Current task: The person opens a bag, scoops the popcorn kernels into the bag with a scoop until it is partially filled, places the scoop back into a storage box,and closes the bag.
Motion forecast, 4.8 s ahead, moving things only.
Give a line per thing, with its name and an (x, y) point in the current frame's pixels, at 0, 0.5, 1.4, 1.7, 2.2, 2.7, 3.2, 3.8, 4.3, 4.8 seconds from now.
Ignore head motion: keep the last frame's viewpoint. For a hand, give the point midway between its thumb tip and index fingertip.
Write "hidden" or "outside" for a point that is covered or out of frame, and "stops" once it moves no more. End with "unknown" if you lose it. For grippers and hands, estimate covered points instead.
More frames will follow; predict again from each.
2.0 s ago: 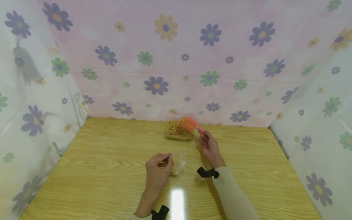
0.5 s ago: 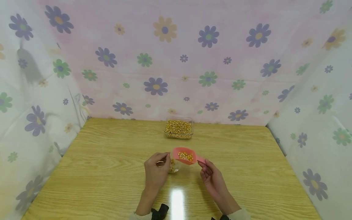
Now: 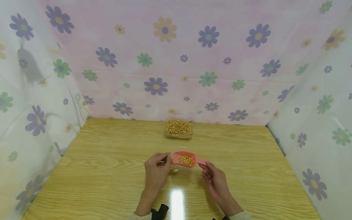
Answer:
pink plastic scoop: (187, 159) (185, 159) (183, 158) (183, 158) (193, 147) (195, 131) (193, 128) (185, 129) stops
small clear plastic bag: (173, 167) (173, 169) (173, 168) (174, 168) (174, 163) stops
right hand: (202, 161) (199, 159) (190, 155) (190, 155) (206, 142) (205, 129) (198, 126) (191, 126) (192, 127) (194, 128)

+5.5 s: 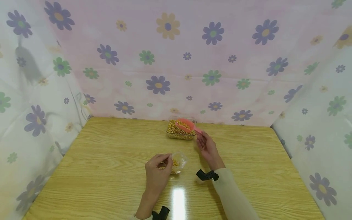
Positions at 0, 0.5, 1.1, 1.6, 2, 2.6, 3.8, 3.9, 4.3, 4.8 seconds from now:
pink plastic scoop: (187, 126) (188, 128) (189, 133) (187, 141) (187, 150) (187, 157) stops
right hand: (198, 130) (200, 134) (203, 137) (203, 143) (203, 150) (202, 157) (202, 153) (202, 153) (202, 151) (199, 152)

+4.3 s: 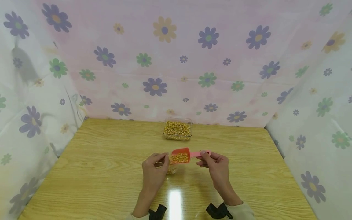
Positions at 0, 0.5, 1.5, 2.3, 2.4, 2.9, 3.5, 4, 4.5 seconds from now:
pink plastic scoop: (184, 156) (185, 156) (198, 133) (187, 130) (186, 131) (183, 131) stops
right hand: (198, 152) (195, 152) (210, 129) (193, 126) (193, 127) (190, 128) (189, 129) (193, 130) (194, 132)

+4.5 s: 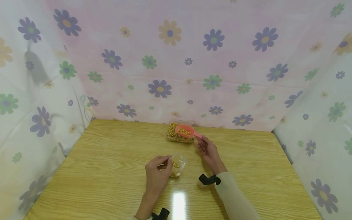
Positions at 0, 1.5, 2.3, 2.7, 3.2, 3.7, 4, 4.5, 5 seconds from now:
pink plastic scoop: (187, 132) (190, 149) (187, 157) (186, 157) (184, 156) (183, 156) (188, 153) (202, 135) (201, 131)
right hand: (198, 135) (204, 149) (202, 155) (200, 153) (194, 151) (193, 151) (202, 147) (214, 134) (211, 132)

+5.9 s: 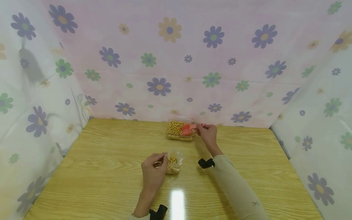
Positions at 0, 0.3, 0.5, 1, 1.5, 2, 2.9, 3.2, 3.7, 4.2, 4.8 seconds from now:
pink plastic scoop: (189, 129) (187, 130) (187, 130) (187, 129) (185, 130) (186, 133) (185, 146) (185, 152) stops
right hand: (193, 125) (193, 128) (193, 127) (197, 129) (196, 132) (198, 134) (200, 145) (200, 148) (200, 147) (196, 147) (198, 145)

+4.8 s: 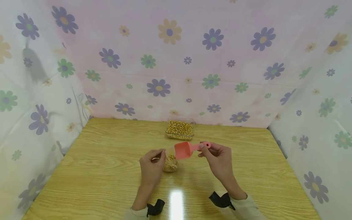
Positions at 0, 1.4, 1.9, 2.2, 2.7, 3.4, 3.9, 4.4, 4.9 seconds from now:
pink plastic scoop: (186, 150) (187, 129) (184, 129) (184, 128) (185, 128) (185, 131) (187, 140) (183, 146) (183, 145)
right hand: (197, 144) (193, 125) (191, 127) (194, 128) (196, 130) (197, 133) (200, 139) (195, 138) (188, 139)

